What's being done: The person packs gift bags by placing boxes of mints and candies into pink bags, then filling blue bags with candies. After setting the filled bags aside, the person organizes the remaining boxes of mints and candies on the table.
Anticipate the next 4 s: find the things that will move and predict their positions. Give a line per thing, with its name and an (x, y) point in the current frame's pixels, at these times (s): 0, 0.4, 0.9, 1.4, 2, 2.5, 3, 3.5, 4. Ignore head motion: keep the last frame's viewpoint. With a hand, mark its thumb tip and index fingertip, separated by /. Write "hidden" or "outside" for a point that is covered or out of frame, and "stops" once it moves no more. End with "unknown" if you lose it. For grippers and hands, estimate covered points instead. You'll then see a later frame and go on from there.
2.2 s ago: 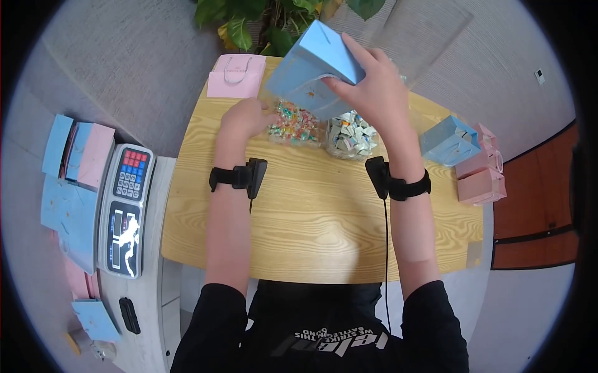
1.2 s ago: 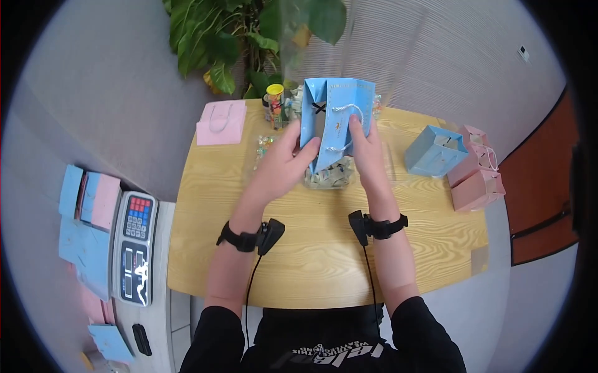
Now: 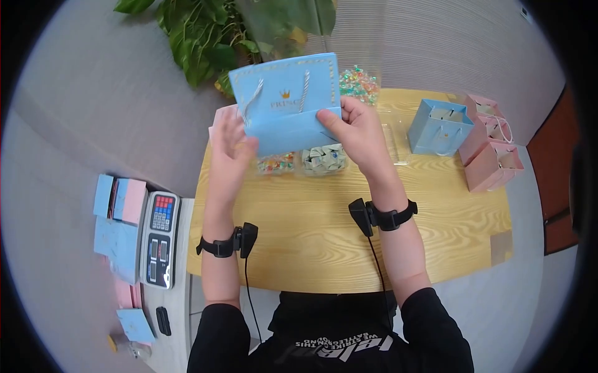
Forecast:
blue paper gift bag: (286, 104) (272, 127) (190, 119) (215, 115) (213, 96) (229, 110) (233, 109) (234, 107) (239, 108)
left hand: (255, 134)/(236, 105) (249, 159)/(246, 145) (172, 138)/(175, 134) (198, 128)/(202, 126) (201, 110)/(203, 108) (216, 124)/(216, 124) (234, 145)/(234, 107) (235, 140)/(235, 105) (236, 119)/(235, 97)
right hand: (319, 114)/(318, 105) (287, 145)/(291, 132) (286, 151)/(288, 142) (302, 138)/(304, 136) (321, 127)/(322, 128) (319, 128)/(320, 130) (318, 129)/(319, 130) (323, 132)/(324, 133) (347, 119)/(349, 115)

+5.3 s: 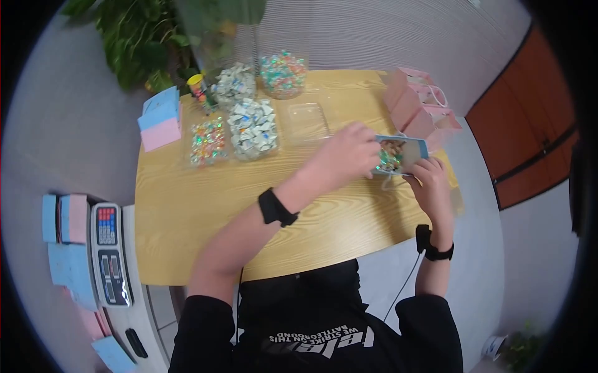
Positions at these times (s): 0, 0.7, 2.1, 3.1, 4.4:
blue paper gift bag: (399, 156) (388, 120) (367, 105) (356, 96) (331, 92)
left hand: (369, 173)/(368, 164) (348, 152)/(346, 136) (295, 150)/(292, 145) stops
right hand: (407, 177)/(409, 172) (387, 153)/(433, 109) (373, 102)/(374, 96) (344, 95)/(356, 74) (319, 93)/(332, 55)

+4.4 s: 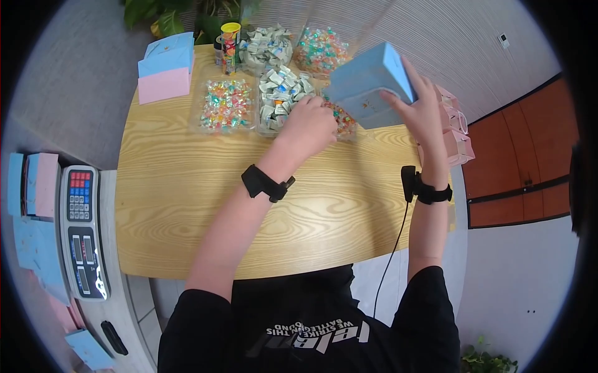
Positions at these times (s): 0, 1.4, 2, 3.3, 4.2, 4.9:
blue paper gift bag: (372, 88) (393, 91) (375, 104) (154, 124) stops
pink paper gift bag: (458, 148) (458, 148) (458, 148) (458, 148) (455, 155) (426, 178)
left hand: (329, 140)/(328, 133) (374, 109)/(373, 81) (376, 95)/(373, 65) (134, 123)/(129, 128) (170, 74)/(154, 50) (383, 202)/(400, 176)
right hand: (387, 91)/(409, 59) (389, 105)/(379, 92) (379, 142)/(380, 119) (369, 162)/(363, 151) (453, 157)/(459, 152) (393, 200)/(398, 190)

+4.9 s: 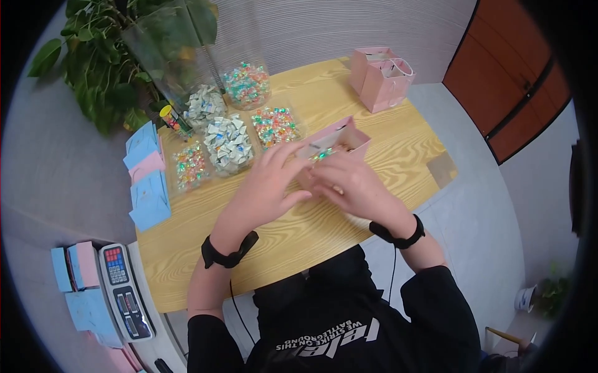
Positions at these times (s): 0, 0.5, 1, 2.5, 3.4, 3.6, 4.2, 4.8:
pink paper gift bag: (335, 151) (295, 171) (308, 129) (309, 98) (325, 91) (327, 90) (331, 87) (289, 93)
left hand: (307, 192)/(311, 162) (286, 203)/(276, 195) (284, 170)/(282, 160) (270, 145)/(262, 136) (270, 146)/(261, 124) (269, 141)/(263, 120) (294, 128)/(276, 105) (196, 150)/(189, 129)
right hand: (321, 186)/(319, 175) (324, 170)/(322, 149) (337, 145)/(306, 141) (334, 88)/(335, 79) (356, 85)/(349, 78) (357, 86)/(344, 83) (364, 85)/(346, 82) (325, 83)/(304, 82)

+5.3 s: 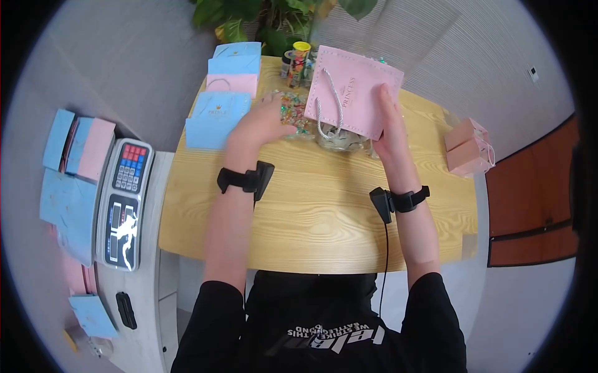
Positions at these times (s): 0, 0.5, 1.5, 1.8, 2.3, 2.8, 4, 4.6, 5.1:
pink paper gift bag: (353, 92) (335, 86) (326, 61) (312, 61) (335, 62) (363, 72) (306, 69) (330, 58) (334, 57)
left hand: (290, 129)/(276, 94) (291, 133)/(278, 102) (292, 130)/(288, 98) (294, 121)/(289, 92) (291, 114)/(290, 94) (309, 115)/(307, 98) (275, 90)/(277, 81) (303, 64)/(297, 57) (322, 59)/(282, 33)
right hand: (387, 86)/(376, 79) (360, 72)/(364, 63) (341, 47)/(355, 30) (326, 49)/(341, 22) (346, 60)/(363, 37) (392, 69)/(393, 56) (330, 91)/(354, 45) (359, 68)/(362, 52) (359, 71)/(348, 60)

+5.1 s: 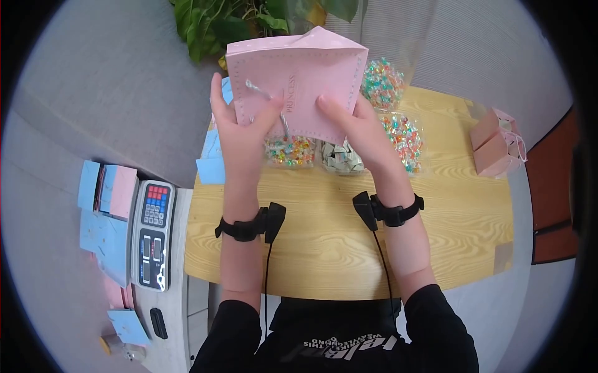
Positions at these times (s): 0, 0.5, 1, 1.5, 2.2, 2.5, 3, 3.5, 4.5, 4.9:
pink paper gift bag: (295, 86) (305, 89) (297, 121) (305, 94) (252, 116) (236, 97) (223, 135) (225, 137) (238, 140) (238, 140)
left hand: (277, 96)/(238, 76) (286, 126)/(249, 78) (273, 104)/(254, 83) (271, 100)/(259, 87) (231, 112)/(237, 89) (208, 179)/(191, 151) (216, 181)/(203, 163) (221, 182)/(208, 162) (385, 222)/(389, 206) (392, 235)/(406, 213)
right hand: (322, 96)/(319, 81) (330, 120)/(370, 56) (325, 116)/(329, 84) (329, 109)/(327, 87) (299, 116)/(316, 68) (270, 87)/(271, 67) (240, 116)/(234, 109) (245, 130)/(241, 126) (479, 130)/(484, 114) (498, 157)/(505, 151)

